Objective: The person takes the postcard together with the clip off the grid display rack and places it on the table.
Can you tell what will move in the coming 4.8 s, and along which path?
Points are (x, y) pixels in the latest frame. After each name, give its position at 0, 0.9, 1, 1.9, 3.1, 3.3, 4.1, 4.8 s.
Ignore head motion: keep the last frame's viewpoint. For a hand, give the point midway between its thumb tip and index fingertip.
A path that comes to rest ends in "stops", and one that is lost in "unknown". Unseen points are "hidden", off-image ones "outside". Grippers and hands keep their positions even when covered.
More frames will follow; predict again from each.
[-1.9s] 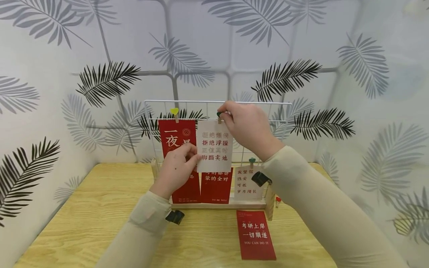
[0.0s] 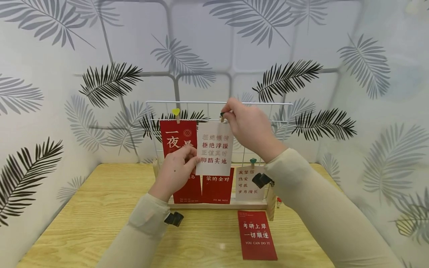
white postcard with four lines of red text: (214, 149) (213, 151) (213, 151) (214, 161) (215, 169) (215, 169) (214, 176) (214, 183)
wooden clip with dark green heart: (223, 117) (228, 119) (229, 119) (237, 129) (253, 142) (255, 144) (262, 153) (268, 164)
left hand: (203, 156) (201, 159) (201, 160) (201, 168) (202, 176) (202, 177) (202, 184) (203, 190)
right hand: (224, 116) (231, 117) (231, 117) (239, 127) (254, 139) (256, 140) (261, 151) (267, 160)

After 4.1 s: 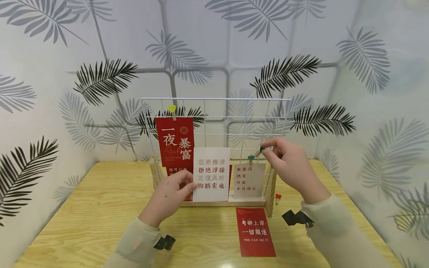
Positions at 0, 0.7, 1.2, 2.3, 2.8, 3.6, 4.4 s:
white postcard with four lines of red text: (211, 174) (211, 181) (211, 186) (211, 199) (214, 208) (215, 218) (214, 224)
wooden clip with dark green heart: (260, 150) (266, 161) (273, 171) (284, 181) (284, 185) (284, 190) (283, 196)
left hand: (199, 182) (200, 188) (200, 192) (199, 204) (203, 210) (203, 219) (202, 224)
right hand: (259, 148) (265, 157) (271, 165) (281, 176) (281, 179) (280, 183) (280, 189)

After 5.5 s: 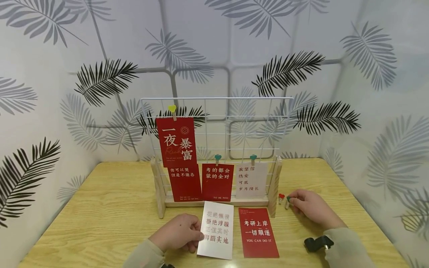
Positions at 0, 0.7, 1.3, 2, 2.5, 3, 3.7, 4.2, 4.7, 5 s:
left hand: (204, 229) (205, 230) (205, 229) (206, 225) (207, 220) (206, 211) (205, 206) (201, 201) (194, 194) (197, 193)
right hand: (284, 194) (282, 194) (281, 195) (281, 191) (282, 186) (282, 176) (281, 175) (271, 177) (262, 176) (255, 176)

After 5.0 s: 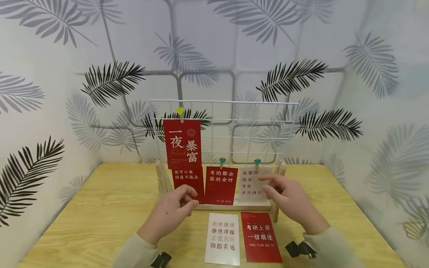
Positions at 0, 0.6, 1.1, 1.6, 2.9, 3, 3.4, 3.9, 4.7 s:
left hand: (200, 195) (196, 188) (193, 184) (187, 178) (176, 165) (176, 164) (175, 160) (175, 157) (172, 152)
right hand: (258, 180) (254, 175) (248, 168) (243, 163) (230, 147) (229, 146) (223, 141) (216, 130) (193, 117)

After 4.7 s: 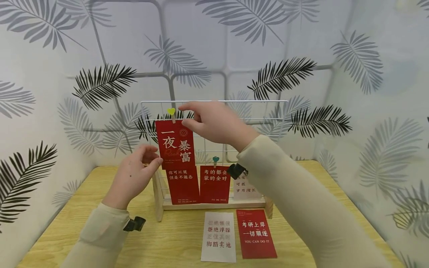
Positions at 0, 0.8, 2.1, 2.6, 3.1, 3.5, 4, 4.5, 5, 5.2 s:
red postcard with large characters 一夜暴富: (176, 144) (175, 145) (174, 146) (174, 147) (173, 149) (171, 150) (171, 153) (172, 158) (173, 161) (173, 164)
wooden clip with yellow heart: (172, 115) (172, 115) (171, 117) (172, 118) (173, 117) (176, 114) (180, 115) (189, 119) (196, 125) (199, 129)
left hand: (165, 153) (170, 151) (169, 153) (168, 154) (166, 155) (164, 156) (164, 159) (165, 164) (165, 168) (166, 170)
right hand: (184, 118) (175, 115) (178, 117) (179, 118) (180, 116) (182, 114) (187, 115) (194, 118) (200, 124) (203, 127)

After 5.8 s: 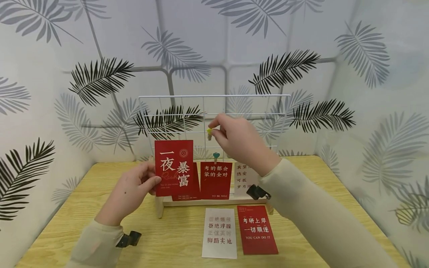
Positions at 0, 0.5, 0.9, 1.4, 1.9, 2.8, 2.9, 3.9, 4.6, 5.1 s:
red postcard with large characters 一夜暴富: (174, 167) (175, 172) (176, 176) (175, 181) (173, 187) (175, 194) (175, 194) (177, 202) (178, 209) (179, 211)
wooden clip with yellow heart: (209, 134) (221, 143) (229, 146) (239, 154) (247, 162) (264, 175) (265, 177) (274, 184) (275, 192) (275, 197)
left hand: (167, 172) (167, 176) (168, 179) (167, 185) (166, 190) (168, 196) (168, 196) (169, 203) (170, 209) (171, 211)
right hand: (212, 132) (223, 140) (231, 144) (239, 150) (247, 157) (262, 171) (264, 172) (271, 179) (273, 186) (273, 190)

